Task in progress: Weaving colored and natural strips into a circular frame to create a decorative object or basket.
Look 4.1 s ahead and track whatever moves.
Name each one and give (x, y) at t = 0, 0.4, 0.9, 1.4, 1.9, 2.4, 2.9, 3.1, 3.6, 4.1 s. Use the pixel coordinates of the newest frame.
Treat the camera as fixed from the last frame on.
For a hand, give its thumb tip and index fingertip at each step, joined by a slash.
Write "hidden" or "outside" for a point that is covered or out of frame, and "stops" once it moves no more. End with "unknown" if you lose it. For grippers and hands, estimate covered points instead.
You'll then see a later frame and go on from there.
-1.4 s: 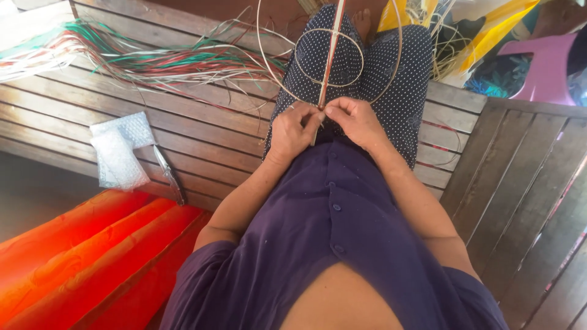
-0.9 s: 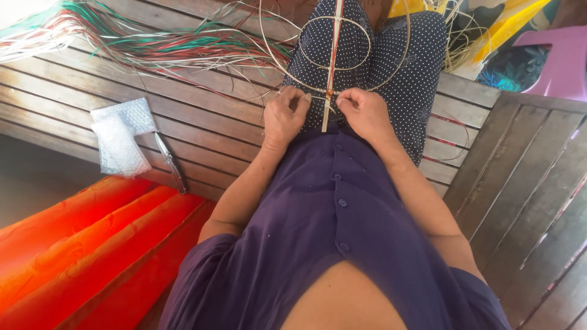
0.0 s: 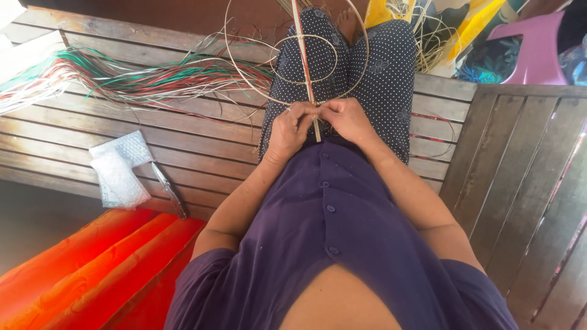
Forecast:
left hand: (316, 114)/(318, 111) (315, 111)/(315, 109) (316, 111)/(315, 106) (310, 110)/(313, 105) (312, 109)/(314, 103) (311, 114)/(310, 101) (309, 116)/(309, 92) (309, 115)/(308, 94) (315, 120)/(309, 112) (301, 114)/(299, 116)

